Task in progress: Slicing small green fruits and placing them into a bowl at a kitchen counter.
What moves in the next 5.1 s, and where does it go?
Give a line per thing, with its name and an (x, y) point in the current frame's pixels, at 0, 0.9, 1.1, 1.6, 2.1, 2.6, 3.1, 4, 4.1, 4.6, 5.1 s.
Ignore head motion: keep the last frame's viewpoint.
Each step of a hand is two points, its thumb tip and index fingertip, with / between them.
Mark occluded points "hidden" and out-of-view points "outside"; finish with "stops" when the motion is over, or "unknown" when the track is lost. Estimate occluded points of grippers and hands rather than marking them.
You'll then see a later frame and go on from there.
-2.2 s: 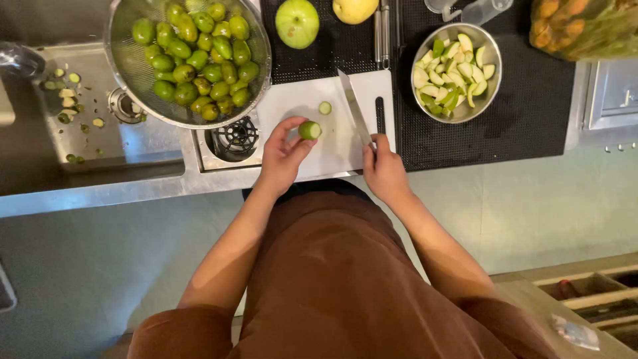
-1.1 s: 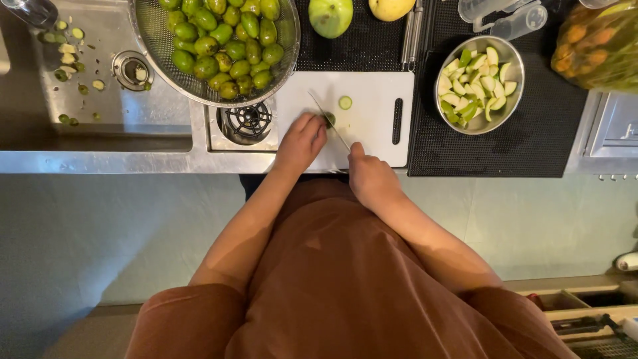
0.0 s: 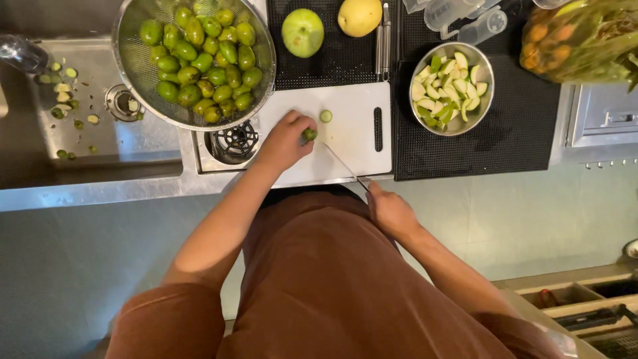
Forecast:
cleaver knife with wooden handle: (346, 168) (325, 135) (321, 134) (308, 119) (334, 152) (343, 143) (321, 132) (309, 110) (310, 111) (318, 143) (351, 173)
small green fruit: (309, 134) (316, 129) (314, 129) (316, 132) (313, 130) (313, 126) (314, 125) (318, 126) (318, 130) (316, 137) (333, 132)
left hand: (312, 145)/(314, 130) (312, 140)/(309, 128) (312, 138)/(309, 129) (312, 142)/(310, 132) (309, 138)/(314, 134) (323, 135)/(310, 115) (314, 135)/(312, 126) (314, 140)/(314, 133) (315, 140)/(316, 127) (304, 142)/(314, 137) (324, 139)/(341, 124)
right hand: (366, 193)/(371, 189) (343, 166)/(348, 164) (341, 165)/(346, 163) (330, 150)/(331, 149) (357, 176)/(361, 174) (354, 170)/(362, 170) (336, 166)/(342, 166) (325, 148)/(326, 143) (322, 146)/(327, 144) (332, 166)/(332, 154) (375, 203)/(381, 202)

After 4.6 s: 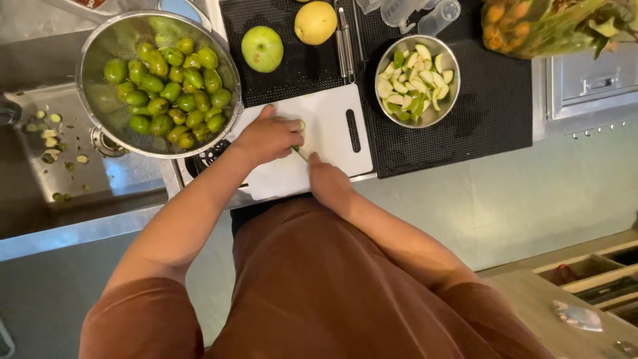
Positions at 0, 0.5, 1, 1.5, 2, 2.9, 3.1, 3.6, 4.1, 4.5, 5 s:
cleaver knife with wooden handle: (300, 152) (337, 176) (372, 179) (381, 190) (384, 193) (340, 153) (342, 153) (342, 155) (344, 150) (340, 154) (321, 168)
small green fruit: (296, 147) (312, 139) (317, 127) (355, 113) hidden hidden hidden hidden hidden hidden hidden
small green fruit: hidden hidden hidden hidden hidden hidden hidden (244, 118) (279, 130) (296, 155) (298, 153)
left hand: (285, 154)/(294, 147) (303, 147)/(318, 130) (321, 141)/(323, 136) (363, 103)/(364, 102) (310, 127)/(307, 104) (148, 134)/(142, 118) (170, 110)/(172, 107) (252, 133)/(235, 110) (266, 134)/(274, 116) (303, 162)/(294, 141) (302, 161)/(295, 150)
right hand: (317, 172)/(317, 161) (365, 202)/(372, 200) (392, 206)/(401, 205) (390, 209)/(398, 210) (390, 211)/(398, 209) (357, 180)/(367, 178) (360, 182)/(369, 178) (359, 185)/(367, 181) (357, 179)/(367, 179) (355, 183)/(364, 181) (339, 189)/(345, 188)

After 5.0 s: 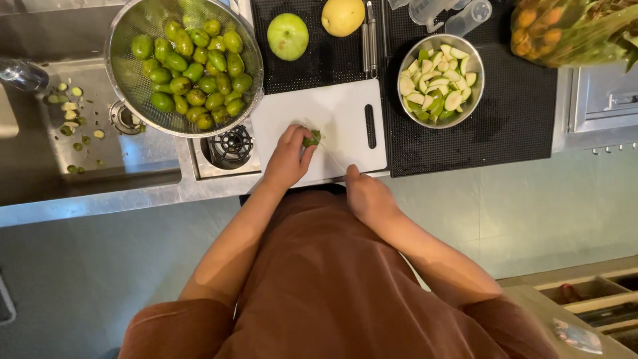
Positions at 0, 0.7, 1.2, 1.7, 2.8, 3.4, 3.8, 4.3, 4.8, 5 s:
cleaver knife with wooden handle: (332, 157) (313, 114) (316, 130) (311, 139) (308, 121) (353, 137) (362, 133) (451, 108) (398, 103) (411, 95)
small green fruit: (311, 139) (312, 143) (311, 137) (311, 139) (309, 133) (331, 149) (337, 135) (303, 67) (415, 106) (428, 105)
left hand: (314, 147)/(308, 135) (315, 152)/(308, 134) (311, 151)/(301, 136) (308, 146)/(307, 141) (297, 127)/(317, 134) (359, 172)/(346, 123) (371, 145)/(354, 118) (334, 76)/(331, 74) (416, 93)/(431, 95) (420, 85)/(442, 101)
right hand: (348, 179)/(354, 179) (327, 144)/(334, 135) (338, 162)/(346, 161) (341, 173)/(341, 167) (323, 161)/(331, 159) (353, 184)/(355, 170) (360, 179)/(358, 164) (428, 165)/(422, 175) (404, 166)/(428, 118) (422, 166)/(437, 117)

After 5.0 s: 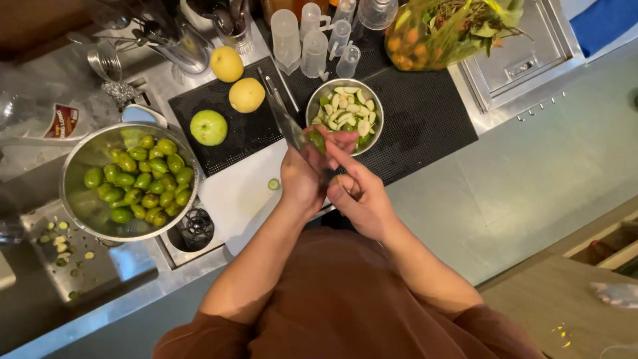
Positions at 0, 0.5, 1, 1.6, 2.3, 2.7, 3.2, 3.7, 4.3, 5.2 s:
cleaver knife with wooden handle: (299, 140) (333, 138) (341, 123) (326, 123) (300, 114) (300, 127) (322, 111) (319, 113) (318, 112) (288, 136)
small green fruit: (317, 142) (344, 139) (322, 145) (308, 152) (301, 132) (303, 128) (308, 138) (322, 137) (314, 132) (299, 133)
left hand: (301, 130)/(328, 133) (310, 129)/(353, 130) (323, 148)/(329, 136) (326, 147)/(329, 146) (283, 111)/(322, 117) (284, 109)/(314, 128) (295, 119)/(320, 129) (314, 120)/(318, 124) (295, 110)/(324, 121) (286, 118)/(311, 124)
right hand: (331, 190)/(331, 147) (367, 186)/(358, 143) (359, 165)/(338, 161) (321, 170)/(322, 158) (318, 156)/(313, 130) (311, 163)/(315, 130) (342, 146)/(325, 153) (330, 151)/(325, 141) (331, 148)/(318, 131) (313, 175)/(316, 140)

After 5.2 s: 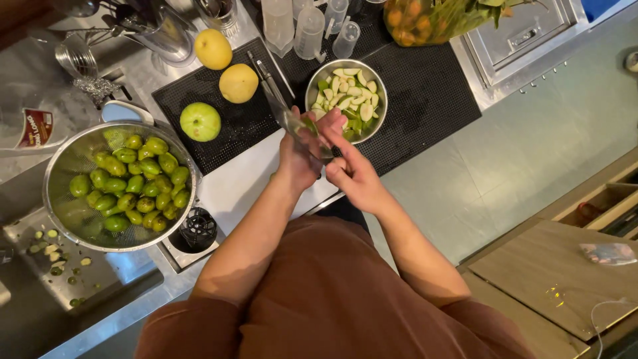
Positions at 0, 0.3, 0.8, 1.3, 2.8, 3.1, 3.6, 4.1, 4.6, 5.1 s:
cleaver knife with wooden handle: (299, 130) (295, 139) (305, 122) (317, 131) (335, 115) (310, 117) (315, 119) (333, 112) (332, 132) (317, 133)
small green fruit: (308, 126) (312, 131) (320, 132) (320, 144) (300, 128) (307, 125) (311, 127) (321, 135) (307, 154) (301, 155)
left hand: (293, 110)/(319, 115) (290, 114)/(321, 134) (300, 119)/(327, 125) (312, 131)/(327, 128) (286, 121)/(302, 121) (289, 119)/(313, 110) (292, 120)/(324, 120) (316, 132)/(327, 121) (325, 160)/(328, 150) (324, 154)/(342, 157)
right hand: (329, 169)/(327, 132) (322, 176)/(325, 138) (326, 170)/(330, 142) (337, 170)/(328, 152) (354, 145)/(332, 138) (334, 166)/(321, 133) (336, 169)/(323, 134) (347, 153)/(333, 147) (360, 166)/(329, 163) (325, 173)/(321, 174)

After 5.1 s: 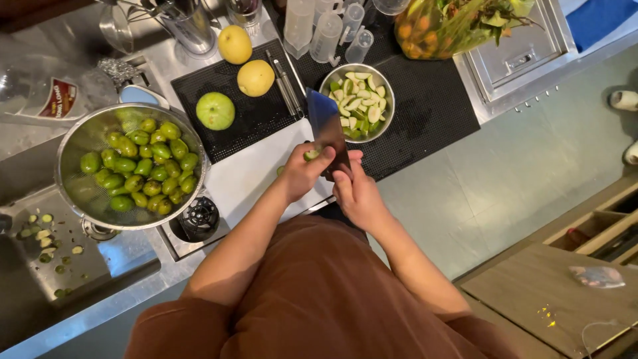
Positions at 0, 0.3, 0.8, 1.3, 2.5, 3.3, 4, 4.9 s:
cleaver knife with wooden handle: (329, 135) (326, 123) (352, 119) (380, 104) (389, 110) (329, 115) (328, 121) (351, 124)
small green fruit: (313, 155) (317, 153) (328, 141) (337, 132) (327, 131) (320, 135) (326, 138) (327, 150)
left hand: (336, 154)/(352, 159) (331, 142)/(343, 130) (343, 128)/(355, 129) (328, 115)/(336, 120) (342, 123)/(342, 116) (306, 116)/(331, 123) (316, 128)/(334, 129) (343, 164)/(340, 146)
right hand: (335, 173)/(330, 174) (337, 169)/(347, 168) (348, 162)/(345, 168) (364, 142)/(363, 133) (343, 130)/(357, 129) (352, 161)/(337, 139) (339, 167)/(333, 148) (372, 159)/(340, 171)

